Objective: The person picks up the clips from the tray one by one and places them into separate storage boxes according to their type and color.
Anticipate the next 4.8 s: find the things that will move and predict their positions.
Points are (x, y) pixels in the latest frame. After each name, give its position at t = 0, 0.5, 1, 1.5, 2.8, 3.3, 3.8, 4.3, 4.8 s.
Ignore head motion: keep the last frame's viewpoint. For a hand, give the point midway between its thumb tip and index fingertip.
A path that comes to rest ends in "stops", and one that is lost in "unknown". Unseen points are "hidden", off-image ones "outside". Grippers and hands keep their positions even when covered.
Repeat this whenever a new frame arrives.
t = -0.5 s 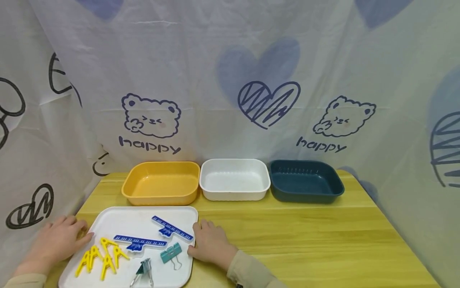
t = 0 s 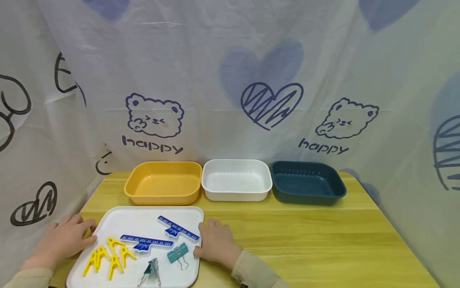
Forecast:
white rectangular tray: (143, 244) (156, 244) (172, 245) (191, 245) (238, 245) (249, 245) stops
left hand: (104, 228) (116, 229) (130, 230) (146, 231) (188, 227) (199, 226) (201, 225) (197, 217) (182, 193)
right hand: (199, 236) (209, 234) (225, 234) (241, 234) (283, 236) (294, 238) (296, 238) (298, 232) (287, 223)

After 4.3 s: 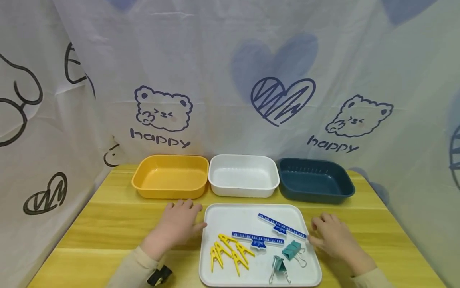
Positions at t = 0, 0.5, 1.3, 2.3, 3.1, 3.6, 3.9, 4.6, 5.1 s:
yellow clothespin: (242, 250) (242, 250) (242, 250) (242, 250) (245, 250) (245, 249) (245, 248) (245, 239) (240, 223)
left hand: (204, 212) (190, 188) (157, 162) (153, 173) unknown
right hand: (305, 230) (295, 221) (261, 230) (243, 253) (246, 251) (247, 252) (248, 250) (248, 243) (244, 225)

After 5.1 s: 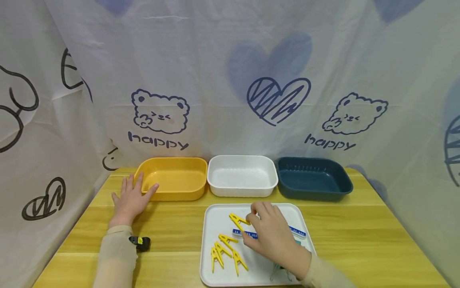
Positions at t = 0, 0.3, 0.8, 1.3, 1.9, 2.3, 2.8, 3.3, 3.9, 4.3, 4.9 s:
yellow clothespin: (237, 221) (229, 208) (215, 195) (202, 187) (192, 181) (187, 177) (184, 173) (184, 175) (182, 178) (182, 181) (183, 184)
right hand: (243, 224) (237, 212) (222, 199) (210, 190) (200, 185) (195, 182) (192, 179) (190, 178) (188, 180) (188, 182) (189, 184)

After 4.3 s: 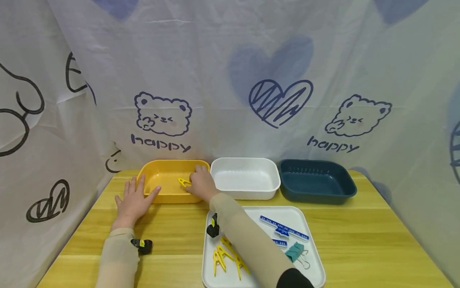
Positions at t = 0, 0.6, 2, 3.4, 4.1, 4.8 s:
right hand: (190, 184) (192, 186) (188, 181) (193, 180) (198, 196) (217, 207)

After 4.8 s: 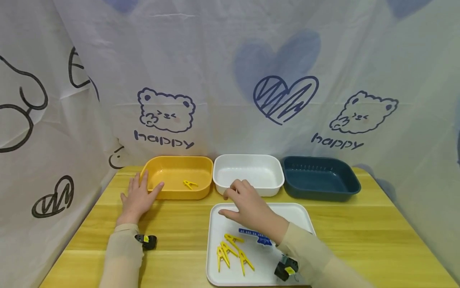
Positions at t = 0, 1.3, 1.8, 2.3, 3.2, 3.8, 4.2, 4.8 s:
yellow clothespin: (231, 239) (231, 239) (231, 239) (231, 238) (232, 236) (232, 229) (226, 219) (216, 199)
right hand: (221, 204) (233, 230) (234, 237) (235, 239) (238, 236) (237, 229) (231, 220) (222, 201)

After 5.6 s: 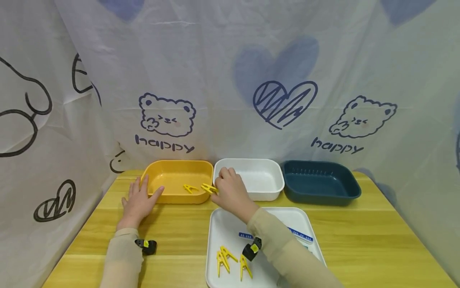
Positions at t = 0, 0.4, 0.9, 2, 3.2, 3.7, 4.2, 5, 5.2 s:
yellow clothespin: (208, 188) (205, 184) (200, 182) (197, 178) (196, 182) stops
right hand: (215, 190) (211, 187) (206, 185) (201, 180) stops

